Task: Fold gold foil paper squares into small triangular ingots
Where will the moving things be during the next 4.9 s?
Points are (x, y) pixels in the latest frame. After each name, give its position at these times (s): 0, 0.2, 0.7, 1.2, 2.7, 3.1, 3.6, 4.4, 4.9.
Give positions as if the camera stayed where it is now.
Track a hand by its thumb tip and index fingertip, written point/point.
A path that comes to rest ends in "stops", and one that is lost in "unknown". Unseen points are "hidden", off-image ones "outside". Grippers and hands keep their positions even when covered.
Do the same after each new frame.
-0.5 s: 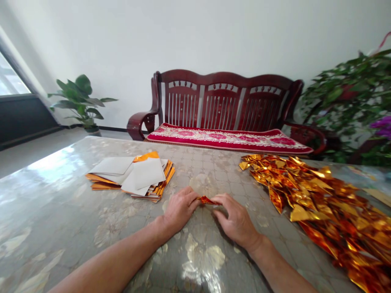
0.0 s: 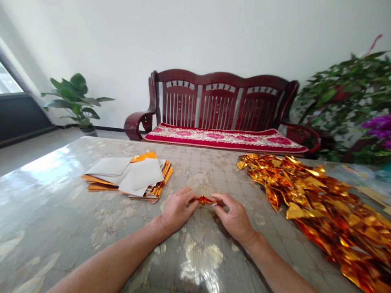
left hand: (196, 200)/(199, 203) (197, 201)/(201, 200) (197, 201)/(201, 187) (200, 201)/(204, 197) (197, 197)/(194, 188) (194, 199)/(198, 197) (193, 200)/(204, 205) stops
right hand: (216, 205)/(210, 196) (215, 202)/(210, 200) (216, 196)/(216, 201) (214, 198)/(214, 201) (215, 196)/(216, 198) (218, 197)/(218, 195) (219, 206)/(206, 202) (215, 203)/(206, 204) (215, 205)/(207, 206)

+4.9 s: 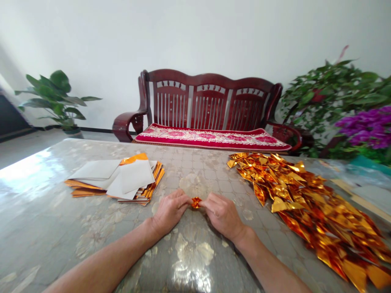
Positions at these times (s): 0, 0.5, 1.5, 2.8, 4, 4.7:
right hand: (206, 204)/(199, 206) (203, 204)/(200, 208) (201, 205)/(195, 207) (200, 206)/(198, 198) (203, 201)/(199, 197) (204, 204)/(196, 204)

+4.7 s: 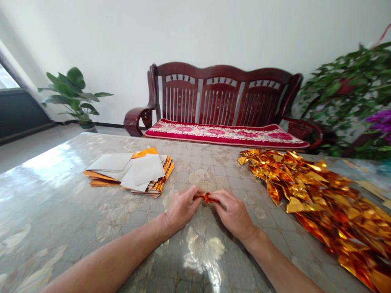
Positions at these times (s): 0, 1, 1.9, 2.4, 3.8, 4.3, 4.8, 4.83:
left hand: (199, 198)/(203, 196) (202, 200)/(208, 195) (201, 200)/(205, 187) (202, 201)/(205, 189) (195, 195)/(200, 185) (197, 194)/(198, 191) (200, 196)/(198, 198) (200, 196)/(198, 199)

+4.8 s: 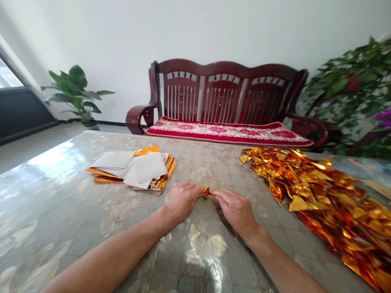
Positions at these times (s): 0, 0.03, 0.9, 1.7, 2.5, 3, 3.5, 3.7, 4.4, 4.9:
folded gold foil ingot: (206, 192) (207, 192) (210, 199) (208, 191) (205, 191) (206, 192) (205, 191) (206, 189) (207, 184) (216, 183)
left hand: (202, 194)/(200, 196) (202, 194)/(200, 196) (205, 201)/(204, 206) (201, 191)/(200, 193) (199, 192)/(203, 188) (198, 190)/(203, 188) (196, 188)/(203, 185) (195, 188)/(202, 183) (196, 183)/(199, 177) (192, 185)/(195, 176)
right hand: (218, 195)/(213, 194) (218, 195)/(212, 194) (215, 198)/(208, 197) (220, 194)/(214, 190) (209, 198)/(206, 190) (217, 194)/(209, 187) (216, 192)/(213, 182) (219, 195)/(213, 184) (222, 190)/(215, 189) (230, 187)/(224, 187)

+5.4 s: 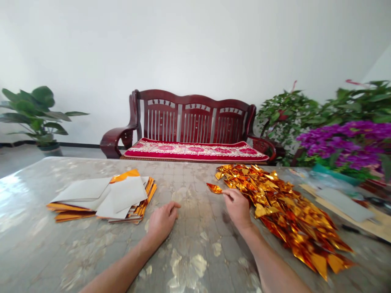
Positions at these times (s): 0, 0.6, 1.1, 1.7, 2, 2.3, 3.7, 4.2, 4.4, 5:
folded gold foil ingot: (214, 188) (295, 178) hidden hidden hidden hidden hidden hidden hidden hidden
white-backed gold foil square: (128, 193) (128, 193) (128, 193) (128, 193) (128, 191) (127, 192) (131, 191) (165, 202) (170, 202) (173, 202)
left hand: (174, 209)/(179, 209) (175, 210)/(180, 210) (175, 211)/(181, 210) (166, 205)/(173, 202) (136, 205)/(139, 195) (135, 204)/(135, 199) (141, 197)/(138, 203) (169, 217)/(166, 222) (174, 222)/(175, 213) (169, 215)/(171, 203)
right hand: (226, 194)/(222, 193) (310, 187)/(305, 184) (293, 183)/(289, 179) (206, 200)/(202, 201) (206, 200)/(201, 201) (206, 200)/(201, 202) (205, 201)/(201, 202) (204, 201)/(199, 203) (196, 207)/(191, 207) (182, 219)/(184, 224)

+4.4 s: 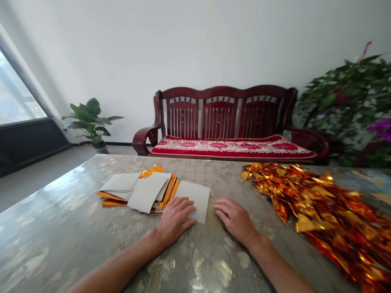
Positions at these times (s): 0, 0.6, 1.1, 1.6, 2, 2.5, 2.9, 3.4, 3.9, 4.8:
white-backed gold foil square: (192, 200) (195, 200) (198, 196) (197, 199) (197, 198) (198, 197) (208, 194) (204, 198) (200, 201) (206, 198)
white-backed gold foil square: hidden hidden (193, 197) (193, 197) (193, 197) (193, 197) (193, 197) (188, 202) (185, 205) (183, 193)
left hand: (196, 221)/(197, 212) (191, 213)/(193, 201) (188, 209)/(191, 197) (190, 207)/(193, 209) (188, 208)/(192, 208) (184, 208)/(190, 203) (177, 206)/(187, 203) (183, 207)/(182, 188) (185, 206)/(185, 188) (177, 189)/(172, 173)
right hand: (219, 209)/(213, 208) (204, 219)/(207, 225) (215, 213)/(210, 217) (212, 213)/(207, 216) (210, 214)/(206, 216) (210, 212)/(212, 217) (220, 206)/(216, 208) (215, 212)/(214, 214) (213, 213)/(212, 217) (219, 211)/(218, 215)

